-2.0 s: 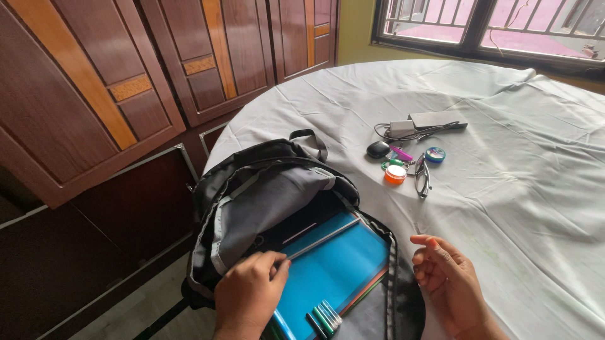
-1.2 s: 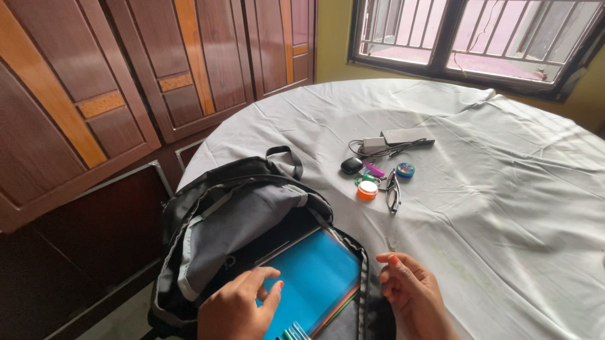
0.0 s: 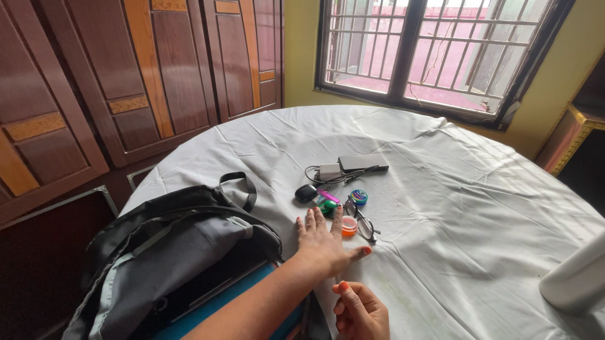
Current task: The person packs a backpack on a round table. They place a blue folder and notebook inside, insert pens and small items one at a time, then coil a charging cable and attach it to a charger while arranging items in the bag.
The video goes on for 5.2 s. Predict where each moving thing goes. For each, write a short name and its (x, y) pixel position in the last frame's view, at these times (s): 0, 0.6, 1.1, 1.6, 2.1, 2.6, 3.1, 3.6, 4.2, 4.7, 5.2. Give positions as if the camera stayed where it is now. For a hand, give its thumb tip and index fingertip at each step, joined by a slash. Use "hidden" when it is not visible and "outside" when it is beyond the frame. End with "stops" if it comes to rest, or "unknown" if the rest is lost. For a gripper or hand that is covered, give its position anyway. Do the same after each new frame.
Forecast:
black earbud case: (305, 193) (309, 191) (311, 190) (304, 184) (277, 239) (242, 308) (323, 249) (336, 226) stops
white charger adapter: (329, 171) (329, 171) (329, 171) (329, 171) (329, 171) (329, 171) (329, 171) (330, 165) (332, 158) (303, 161) (252, 317)
black charging cable: (342, 177) (342, 177) (342, 177) (342, 177) (342, 177) (342, 177) (342, 177) (342, 177) (360, 162) (347, 182) (304, 323)
small orange jar with white lid: (347, 227) (368, 226) stops
dark-framed eyeglasses: (359, 219) (376, 215) stops
small green and white item: (328, 206) (340, 202) stops
left hand: (372, 250)/(337, 204) (345, 207)/(325, 175) (317, 198)/(307, 177) (317, 190)/(305, 163) (246, 306)/(250, 293) (231, 338)/(233, 299) (300, 259)/(320, 242) (349, 188)/(339, 155) (346, 171)/(337, 144) (322, 192)/(313, 146) outside/(246, 299)
right hand: (345, 287)/(336, 290) (326, 300)/(324, 302) (312, 308)/(312, 315) (314, 307)/(311, 309) (308, 316)/(307, 316) (296, 329)/(299, 324) outside/(291, 334) outside/(301, 339) outside (307, 316)/(306, 313) (364, 298)/(357, 290)

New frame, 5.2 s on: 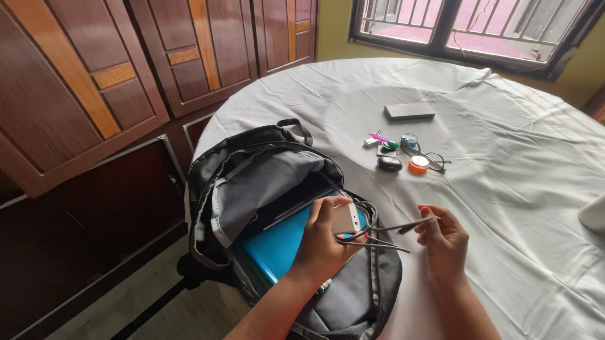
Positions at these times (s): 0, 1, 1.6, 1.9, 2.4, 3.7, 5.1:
white charger adapter: (345, 218) (355, 237) (336, 216) (348, 225) stops
black charging cable: (376, 231) (377, 258) (455, 197) (459, 187) (454, 179) (498, 133) (397, 237)
left hand: (365, 234)/(348, 200) (370, 250)/(361, 215) (353, 226)/(330, 205) (360, 235)/(347, 208) (408, 193)/(389, 146) (476, 102)/(504, 111) (364, 179)/(383, 204)
right hand: (429, 212)/(420, 209) (401, 235)/(387, 240) (539, 227)/(535, 211) (540, 226)/(526, 206) (550, 235)/(513, 223) (546, 232)/(523, 213) (481, 215)/(480, 234)

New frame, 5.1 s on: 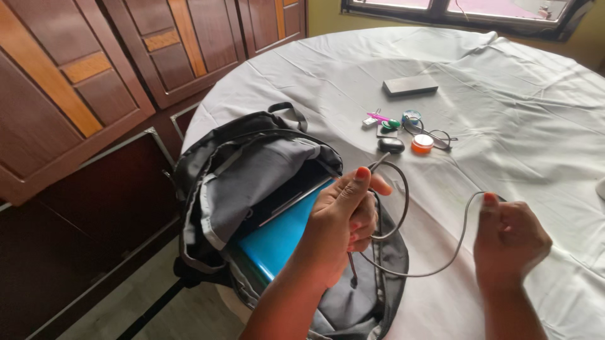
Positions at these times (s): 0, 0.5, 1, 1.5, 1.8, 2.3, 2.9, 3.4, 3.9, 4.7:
black charging cable: (402, 227) (444, 275) (474, 222) (419, 227) (416, 252) (438, 222) (404, 192) (411, 205) (446, 244) (476, 274)
left hand: (363, 170)/(386, 196) (441, 207)/(454, 245) (398, 205)/(415, 221) (353, 186)/(375, 185) (397, 218)/(407, 207) (443, 247)/(437, 250) (325, 178)/(333, 195) (305, 178)/(319, 178) (319, 174)/(330, 175) (480, 323)/(470, 272)
right hand: (493, 197)/(491, 217) (475, 214)/(459, 213) (523, 193)/(507, 203) (467, 205)/(455, 210) (452, 213)/(441, 216) (477, 201)/(471, 209) (426, 209)/(427, 210) (501, 202)/(495, 197) (540, 201)/(535, 193) (572, 240)/(598, 237)

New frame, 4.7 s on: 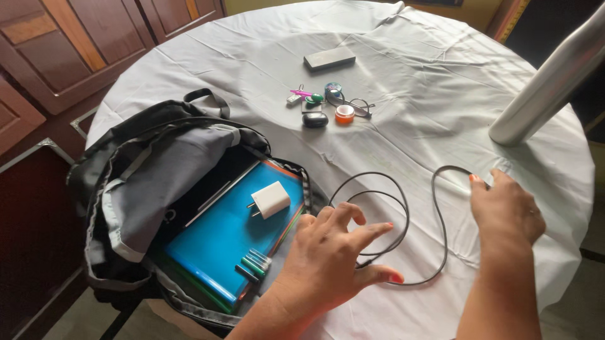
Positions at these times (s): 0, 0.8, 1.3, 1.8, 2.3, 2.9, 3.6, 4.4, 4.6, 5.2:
white charger adapter: (270, 199) (259, 180) (253, 182) (255, 180) (268, 184) (268, 183) (260, 187) (256, 191) stops
black charging cable: (405, 227) (395, 224) (382, 222) (387, 222) (388, 220) (389, 217) (394, 218) (387, 212) stops
left hand: (395, 272)/(384, 228) (281, 191)/(254, 166) (275, 193)/(247, 166) (267, 190)/(255, 165) (280, 196)/(273, 166) (283, 195)/(277, 167) (258, 179)/(249, 161) (258, 179)/(258, 174) (264, 181)/(257, 174) (274, 188)/(265, 173)

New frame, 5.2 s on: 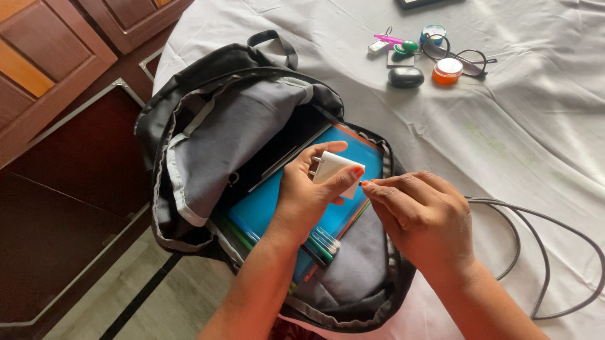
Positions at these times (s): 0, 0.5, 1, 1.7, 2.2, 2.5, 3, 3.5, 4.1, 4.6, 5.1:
white charger adapter: (339, 175) (338, 176) (341, 178) (330, 173) (338, 205) stops
black charging cable: (534, 236) (535, 237) (534, 236) (533, 237) (531, 235) (530, 234) (525, 253) (526, 268) (332, 180) (382, 210) (379, 150)
left hand: (359, 170)/(344, 147) (356, 168)/(341, 143) (355, 169)/(344, 143) (349, 163)/(335, 137) (353, 163)/(338, 144) (381, 197)/(367, 180) (328, 163)/(321, 160) (349, 229)/(341, 251) (313, 177)/(309, 123) (364, 206)/(381, 171) (331, 179)/(350, 163)
right hand: (370, 193)/(368, 186) (363, 194)/(369, 182) (366, 195)/(368, 180) (380, 197)/(352, 167) (367, 190)/(391, 176) (369, 195)/(388, 179) (384, 186)/(386, 174) (375, 208)/(361, 187) (366, 211)/(339, 179) (378, 215)/(399, 199) (425, 166)/(430, 144)

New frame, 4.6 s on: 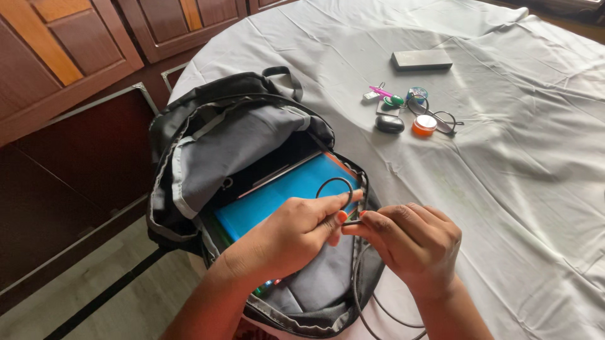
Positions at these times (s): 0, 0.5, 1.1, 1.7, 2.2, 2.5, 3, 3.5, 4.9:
white charger adapter: (318, 216) (318, 216) (318, 216) (318, 216) (318, 216) (318, 216) (318, 216) (310, 190) (314, 218)
black charging cable: (352, 223) (355, 174) (341, 191) (341, 190) (396, 198) (468, 216) (474, 267) stops
left hand: (338, 218)/(356, 193) (314, 188)/(331, 180) (294, 171)/(328, 164) (329, 199)/(367, 204) (337, 219)/(338, 214) (336, 223)/(339, 186) (339, 241)/(330, 183) (316, 208)/(311, 170) (328, 246)/(334, 195)
right hand: (348, 225)/(366, 214) (390, 194)/(395, 176) (367, 212)/(369, 195) (401, 205)/(417, 201) (414, 194)/(429, 171) (339, 228)/(325, 206) (383, 202)/(374, 186) (359, 205)/(361, 194) (370, 214)/(367, 203)

